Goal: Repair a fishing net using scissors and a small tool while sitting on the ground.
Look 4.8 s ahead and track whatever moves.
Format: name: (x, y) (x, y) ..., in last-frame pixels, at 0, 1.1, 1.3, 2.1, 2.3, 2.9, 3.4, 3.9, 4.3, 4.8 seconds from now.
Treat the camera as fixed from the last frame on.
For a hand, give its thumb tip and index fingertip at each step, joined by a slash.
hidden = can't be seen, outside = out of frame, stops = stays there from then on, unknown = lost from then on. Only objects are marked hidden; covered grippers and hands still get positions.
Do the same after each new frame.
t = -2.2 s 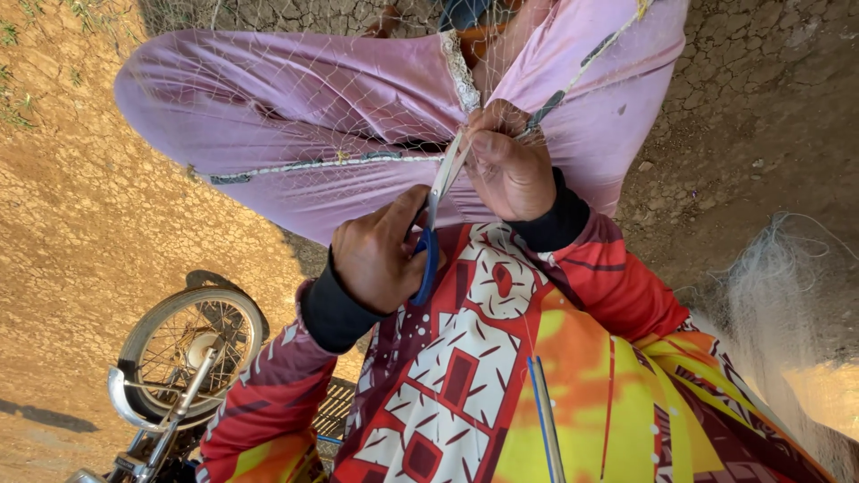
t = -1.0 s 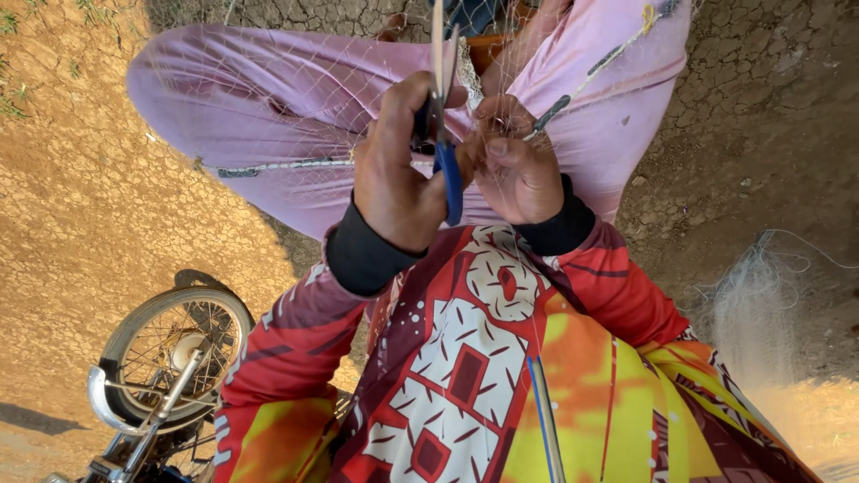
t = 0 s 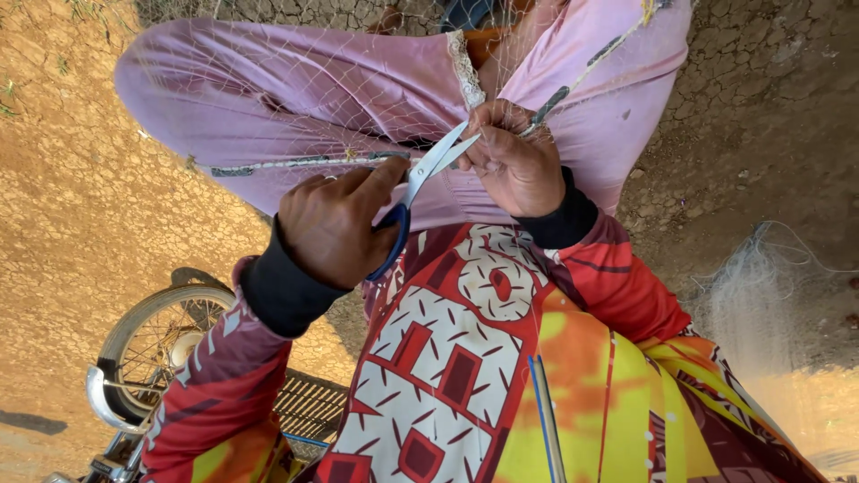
blue-handled scissors: (411, 190) (403, 188) (401, 189) (392, 201) (399, 193) (407, 189) (414, 183) (416, 184) (401, 191) (399, 253)
fishing net with weighted rope edge: (416, 114) (418, 113) (419, 113) (409, 113) (413, 113) (415, 114) (417, 114) (417, 114) (418, 113) (393, 103)
left hand: (393, 217)/(401, 159) (376, 222)/(391, 160) (374, 222)/(390, 158) (365, 234)/(379, 168) (374, 227)/(391, 158) (382, 220)/(402, 158) (390, 213)/(409, 143) (394, 215)/(413, 146) (388, 226)/(395, 166) (389, 266)/(392, 244)
right hand: (483, 136)/(473, 130) (479, 142)/(470, 130) (479, 142)/(468, 130) (480, 133)/(468, 131) (483, 131)/(471, 133) (485, 130)/(473, 125) (486, 129)/(477, 129) (488, 128)/(478, 120) (492, 128)/(477, 122) (522, 117)/(500, 93)

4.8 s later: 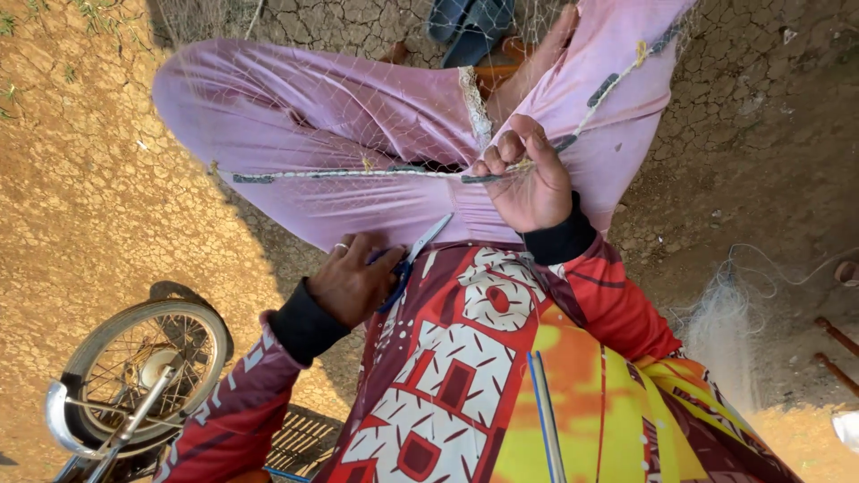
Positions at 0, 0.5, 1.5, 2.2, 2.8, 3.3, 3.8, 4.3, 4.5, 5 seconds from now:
blue-handled scissors: (408, 262) (391, 243) stops
blue netting needle: (546, 419) (540, 415) (415, 155) (418, 180) (397, 307) (408, 340) (368, 81) (456, 67) (471, 84) (675, 372)
fishing net with weighted rope edge: (416, 121) (411, 118) (464, 7) outside (378, 45) (394, 38) (440, 49) (480, 52) (485, 51) (381, 77)
left hand: (399, 272)/(403, 252) outside (435, 162)/(439, 153) (426, 182)/(441, 168) (416, 345)/(444, 326) (425, 368)/(454, 359) (358, 84)/(374, 61) (441, 39)/(423, 30) (483, 71)/(477, 56) (643, 370)/(688, 376)
right hand: (534, 142)/(515, 120) (529, 139)/(513, 128) (669, 64)/(645, 57) (633, 118)/(626, 131) (446, 96)/(431, 40) (417, 115)/(421, 78) (388, 142)/(391, 122) (393, 148)/(394, 142) (399, 159)/(396, 153) (474, 125)/(481, 94)

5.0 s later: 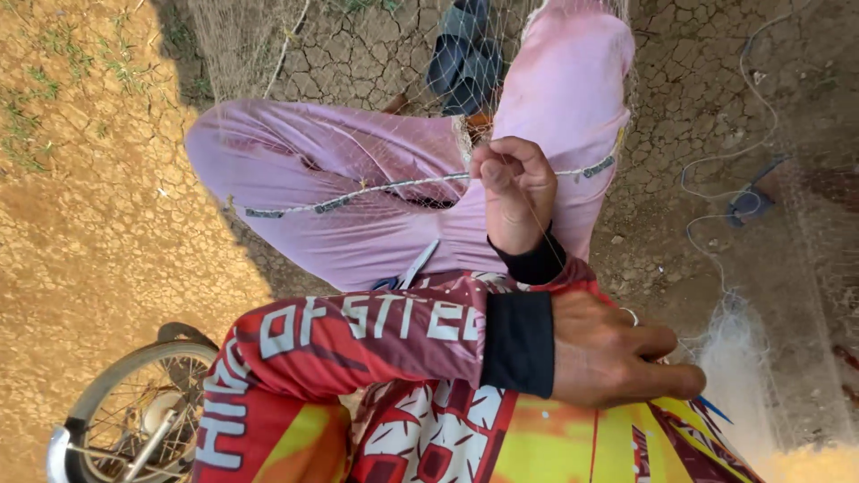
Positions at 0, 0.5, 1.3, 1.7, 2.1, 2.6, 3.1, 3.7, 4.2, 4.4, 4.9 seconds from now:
blue netting needle: (685, 389) (445, 173) (514, 185) (545, 319) (562, 348) (580, 367) (557, 26) (458, 156) (522, 160) (516, 212) (373, 224)
fishing net with weighted rope edge: (416, 134) (414, 106) (401, 129) (410, 135) (416, 137) (414, 134) (387, 111) (426, 99) (400, 118) (403, 128) (414, 132)
left hand: (653, 377)/(693, 379) (502, 192)/(506, 166) (536, 183)/(548, 173) (552, 325)/(572, 328) (570, 358)/(584, 363) (588, 384)/(604, 391) (701, 155)/(690, 137) (478, 163)/(488, 137) (531, 152)/(546, 143) (525, 221)/(524, 211) (376, 238)/(382, 216)
right hand: (493, 170)/(498, 146) (538, 155)/(532, 157) (505, 173)/(498, 171) (511, 167)/(505, 177) (514, 164)/(506, 174) (496, 196)/(498, 171) (510, 180)/(515, 158) (526, 170)/(545, 139) (516, 158)/(536, 128) (497, 159)/(531, 117) (491, 158)/(526, 127)

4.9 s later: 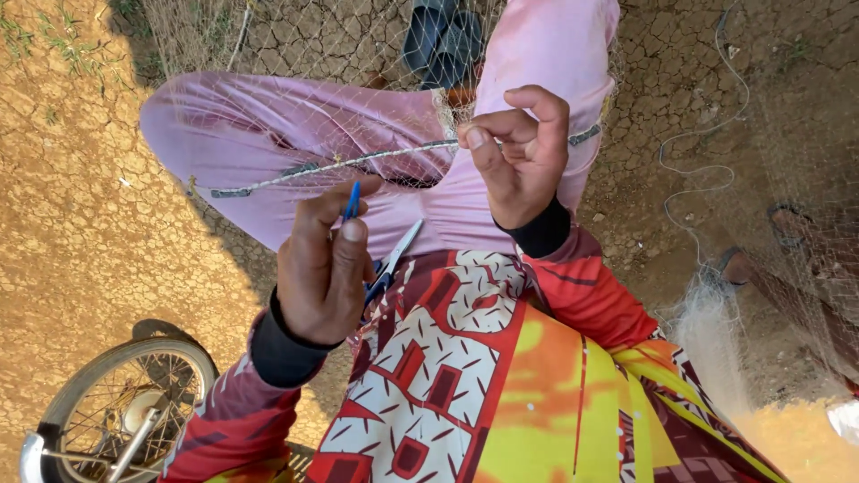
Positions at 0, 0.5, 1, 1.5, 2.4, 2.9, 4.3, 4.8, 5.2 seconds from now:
blue netting needle: (349, 212) (385, 271) (368, 270) (362, 253) (452, 172) (414, 265) (451, 238) (434, 140) (434, 139)
fishing net with weighted rope edge: (389, 107) (386, 106) (384, 107) (386, 104) (390, 94) (398, 93) (417, 96) (420, 80) (404, 78)
left hand: (353, 226)/(358, 202) (410, 268)/(420, 261) (395, 269)/(407, 262) (391, 248)/(403, 247) (466, 175)/(465, 156) (438, 260)/(440, 235) (474, 245)/(480, 208) (432, 126)/(420, 116) (447, 131)/(431, 115)
right hand: (474, 134)/(510, 99) (469, 142)/(487, 131) (449, 123)/(455, 118) (484, 159)/(486, 150) (529, 162)/(480, 167) (463, 139)/(452, 127) (470, 146)/(475, 149) (497, 144)/(493, 157) (493, 145)/(480, 155)

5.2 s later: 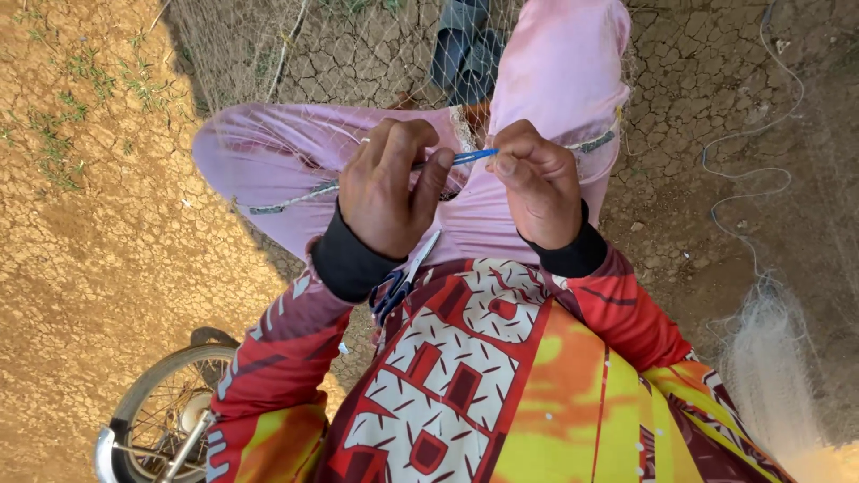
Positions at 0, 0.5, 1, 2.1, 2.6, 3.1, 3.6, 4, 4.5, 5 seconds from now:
blue netting needle: (440, 161) (481, 150) (331, 236) (406, 212) (449, 158) (485, 181) (490, 193) (488, 188) (487, 210) (351, 284)
fishing net with weighted rope edge: (416, 107) (379, 113) (410, 119) (405, 145) (451, 124) (425, 119) (418, 125) (418, 122) (421, 129) (432, 134)
left hand: (452, 152)/(437, 139) (495, 163)/(501, 117) (340, 248)/(356, 239) (401, 220)/(416, 198) (445, 161)/(455, 146) (488, 193)/(508, 148) (501, 205)/(515, 187) (502, 202)/(516, 171) (485, 231)/(497, 208) (376, 287)/(376, 268)
right hand: (500, 164)/(491, 173) (484, 172)/(480, 177) (470, 158)/(481, 161) (525, 189)/(487, 169) (510, 198)/(504, 198) (506, 188)/(493, 187) (518, 183)/(491, 189) (513, 185)/(502, 188) (498, 182)/(491, 186) (488, 161)/(488, 157)

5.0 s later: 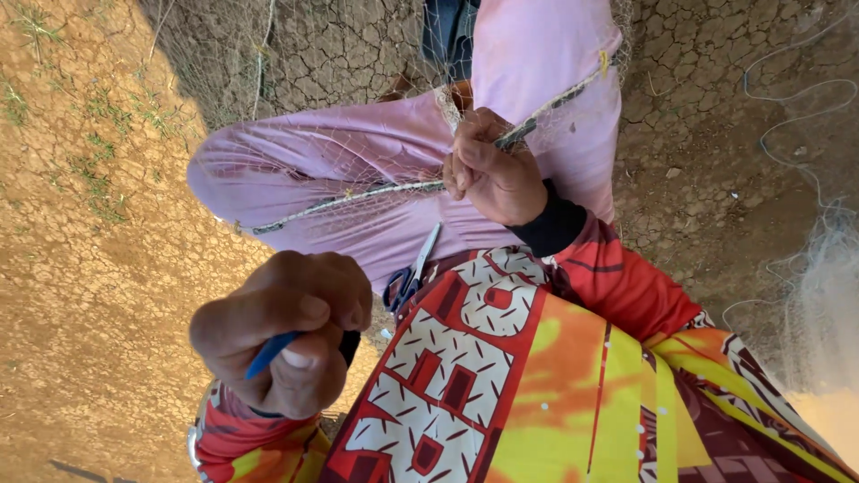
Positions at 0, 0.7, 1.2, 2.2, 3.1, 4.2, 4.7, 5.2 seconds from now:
blue netting needle: (282, 345) (234, 276) (373, 181) (387, 93) (390, 106) (385, 130) (436, 159) (273, 207)
fishing net with weighted rope edge: (403, 134) (420, 137) (431, 129) (447, 110) (431, 160) (428, 99) (423, 99) (415, 135)
left hand: (307, 345)/(314, 319) (256, 299)/(236, 256) (420, 191)/(442, 172) (432, 127)/(430, 113) (431, 147)/(427, 137) (420, 115)/(398, 115) (453, 167)/(463, 134) (260, 230)/(268, 189)
right hand: (468, 152)/(468, 147) (469, 136)/(469, 130) (474, 126)/(471, 124) (470, 143)/(473, 138) (473, 144)/(472, 139) (463, 125)/(459, 132) (450, 144)/(444, 115) (462, 137)/(456, 135)

